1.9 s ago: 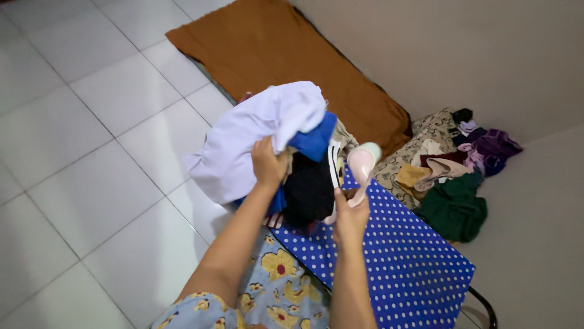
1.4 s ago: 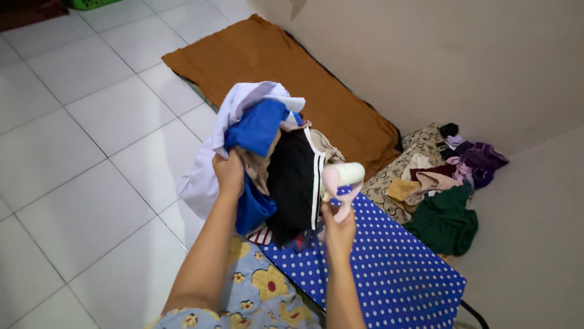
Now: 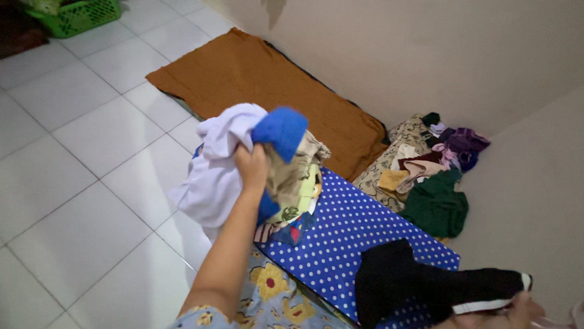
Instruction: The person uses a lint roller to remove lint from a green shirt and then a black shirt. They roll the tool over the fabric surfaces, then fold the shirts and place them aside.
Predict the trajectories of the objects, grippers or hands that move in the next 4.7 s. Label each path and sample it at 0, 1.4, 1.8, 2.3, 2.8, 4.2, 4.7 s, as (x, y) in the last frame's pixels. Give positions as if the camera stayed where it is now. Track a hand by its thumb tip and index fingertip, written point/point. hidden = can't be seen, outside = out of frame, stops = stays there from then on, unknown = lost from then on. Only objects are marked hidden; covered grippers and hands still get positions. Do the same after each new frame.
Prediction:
pink lint roller: (552, 324) (511, 253) (502, 256) outside outside (446, 307) (412, 312)
black shirt with white trim: (424, 285) (396, 272) (397, 310) (392, 266) (482, 213) (377, 260) (370, 270)
bunch of white, blue and beige clothes: (245, 164) (260, 172) stops
left hand: (259, 143)/(256, 131) (312, 182)/(304, 170) (370, 296)/(396, 268) (362, 231)/(364, 208) (394, 173)/(419, 150) (315, 248)/(311, 244) (321, 261)/(315, 249)
right hand: (521, 294)/(519, 287) (456, 266)/(447, 256) (464, 307)/(451, 289) (525, 283)/(537, 279) outside (414, 327)/outside outside

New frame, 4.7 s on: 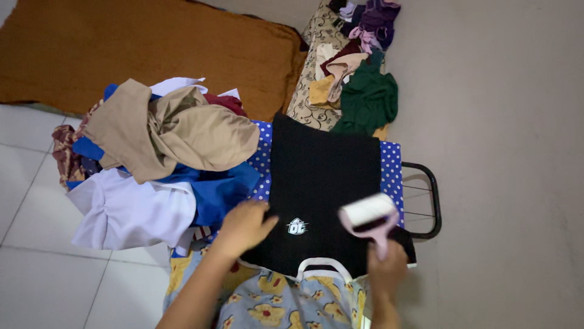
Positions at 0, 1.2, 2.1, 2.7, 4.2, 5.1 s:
pink lint roller: (370, 220) (322, 186) (322, 186) (325, 195) (319, 109) (361, 156)
black shirt with white trim: (327, 196) (315, 206) (324, 196) stops
left hand: (276, 218)/(266, 208) (281, 125)/(271, 132) (286, 132)/(272, 118) (279, 174)/(278, 157) (290, 217)/(260, 169) (299, 218)/(271, 170)
right hand: (372, 247)/(381, 247) (352, 145)/(359, 143) (366, 149)/(376, 144) (331, 223)/(344, 193) (331, 118)/(332, 113) (376, 178)/(360, 173)

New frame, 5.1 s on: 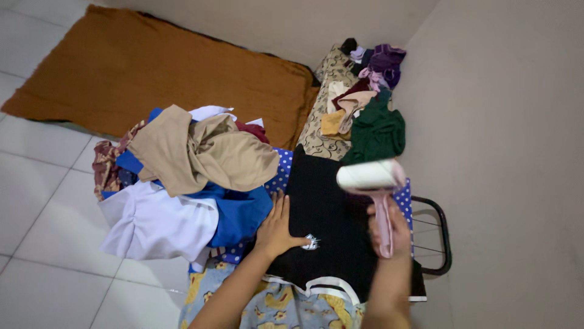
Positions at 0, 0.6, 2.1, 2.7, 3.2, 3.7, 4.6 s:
pink lint roller: (373, 184) (336, 223) (403, 237) (376, 228) (368, 178) (414, 153) (394, 204)
left hand: (309, 243)/(283, 194) (329, 246)/(296, 199) (332, 242)/(301, 196) (353, 247)/(330, 198) (354, 250)/(329, 200) (355, 246)/(333, 199) (356, 243)/(334, 197)
right hand: (386, 206)/(370, 200) (337, 246)/(341, 231) (363, 228)/(374, 217) (383, 247)/(388, 238) (364, 194)/(369, 189) (419, 187)/(409, 182) (397, 225)/(400, 217)

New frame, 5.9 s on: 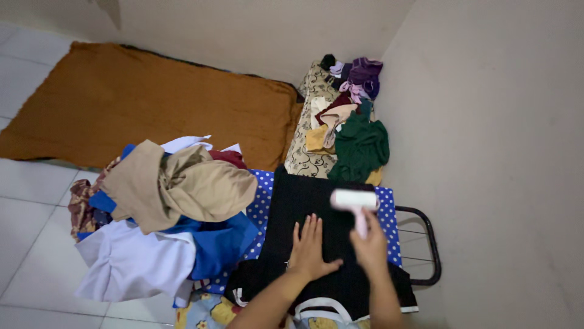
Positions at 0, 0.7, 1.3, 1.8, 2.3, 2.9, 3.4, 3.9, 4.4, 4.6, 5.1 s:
pink lint roller: (355, 203) (319, 183) (320, 252) (320, 180) (316, 248) (311, 183) (309, 222) (315, 193) (312, 215) (311, 179) (306, 246)
left hand: (339, 262)/(317, 219) (297, 238)/(285, 217) (294, 242)/(284, 220) (295, 243)/(284, 220) (295, 244)/(284, 222) (291, 228)/(275, 209) (284, 220)/(271, 206) (287, 232)/(276, 214) (283, 234)/(276, 218) (283, 233)/(274, 216) (272, 233)/(268, 214)
right hand: (353, 231)/(363, 209) (316, 202)/(324, 186) (314, 283)/(325, 261) (316, 199)/(324, 184) (311, 277)/(320, 254) (301, 205)/(311, 185) (301, 225)/(312, 206) (307, 217)/(318, 198) (308, 244)/(315, 224) (303, 200)/(312, 182) (302, 278)/(308, 252)

